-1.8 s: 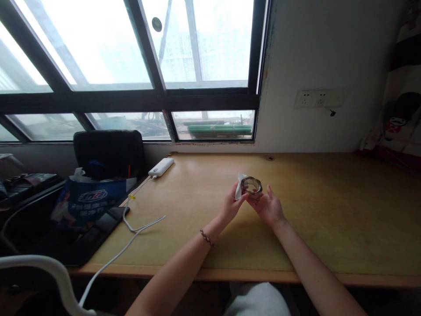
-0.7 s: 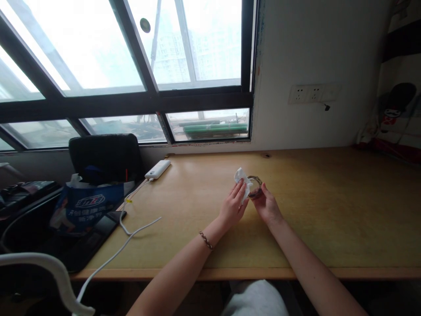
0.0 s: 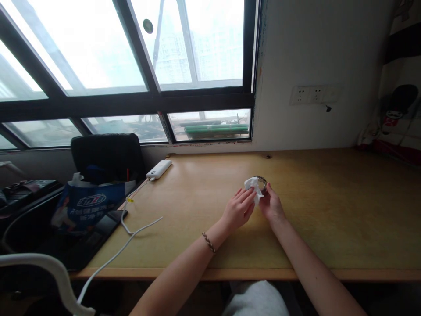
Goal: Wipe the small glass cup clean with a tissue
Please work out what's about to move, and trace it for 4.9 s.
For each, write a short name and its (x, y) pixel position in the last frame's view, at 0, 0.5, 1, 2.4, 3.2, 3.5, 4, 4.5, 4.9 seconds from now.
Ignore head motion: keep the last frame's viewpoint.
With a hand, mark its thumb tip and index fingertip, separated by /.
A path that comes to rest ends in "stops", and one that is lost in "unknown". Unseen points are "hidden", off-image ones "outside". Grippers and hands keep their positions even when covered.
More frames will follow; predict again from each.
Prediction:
small glass cup: (259, 187) (248, 197) hidden (259, 186) (243, 193) (247, 197) (251, 191) stops
white tissue: (253, 188) (243, 183) (253, 188) (256, 191) (255, 190) (240, 185) (241, 201) (238, 194) (250, 210)
left hand: (254, 206)/(259, 194) (244, 198)/(248, 186) (251, 204)/(258, 192) (252, 207)/(260, 199) (253, 208)/(261, 201) (240, 192)/(246, 188) (241, 194)/(245, 197) (241, 192)/(245, 197) (253, 204)/(254, 205)
right hand: (267, 184)/(264, 184) (252, 191)/(250, 192) unknown

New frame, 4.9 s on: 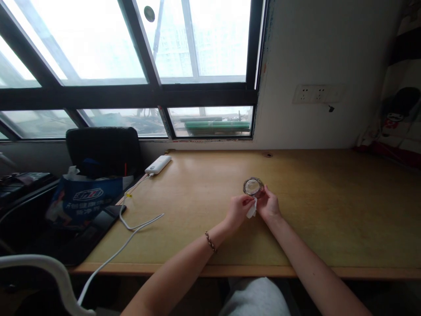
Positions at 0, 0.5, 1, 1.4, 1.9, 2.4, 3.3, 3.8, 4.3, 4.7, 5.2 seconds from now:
small glass cup: (253, 188) (253, 188) (246, 192) (244, 196) (248, 191) (251, 192) (253, 189) (251, 188) (250, 189) (243, 187) (244, 187)
white tissue: (252, 208) (252, 193) (247, 196) (233, 195) (238, 198) (247, 184) (244, 185) (253, 192) (245, 196) (241, 191) (242, 187)
left hand: (255, 202)/(256, 203) (250, 197)/(248, 200) (248, 194)/(247, 199) (235, 188)/(233, 191) (238, 190)/(237, 193) (244, 194)/(251, 188) (244, 195)/(251, 191) (251, 204)/(260, 200) (244, 197)/(246, 194) (241, 189)/(243, 187) (241, 190)/(240, 188)
right hand: (265, 185)/(264, 188) (264, 185)/(264, 188) (254, 191)/(253, 197) (255, 191)/(254, 196) (260, 189)/(258, 190) (258, 189)/(256, 189) (263, 188)/(262, 187) (262, 188)/(263, 189) (254, 190)/(254, 193) (245, 199)/(241, 196) (246, 199)/(241, 196)

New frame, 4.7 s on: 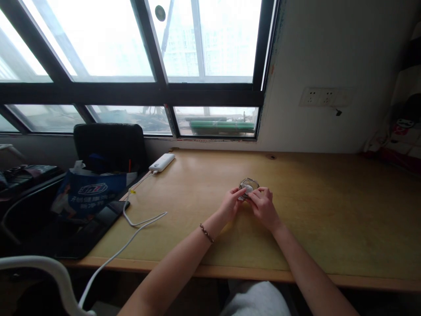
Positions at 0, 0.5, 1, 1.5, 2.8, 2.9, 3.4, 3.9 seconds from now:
small glass cup: (249, 188) (249, 189) (263, 184) (296, 176) (302, 170) stops
white tissue: (245, 192) (246, 189) (246, 190) (245, 192) (248, 192) (251, 195) stops
right hand: (249, 200)/(245, 198) (250, 200)/(245, 197) (259, 194)/(256, 191) (295, 181)/(293, 179) (251, 191)/(249, 190) (254, 192)/(252, 194) (262, 189)/(260, 192) (260, 192)/(257, 190)

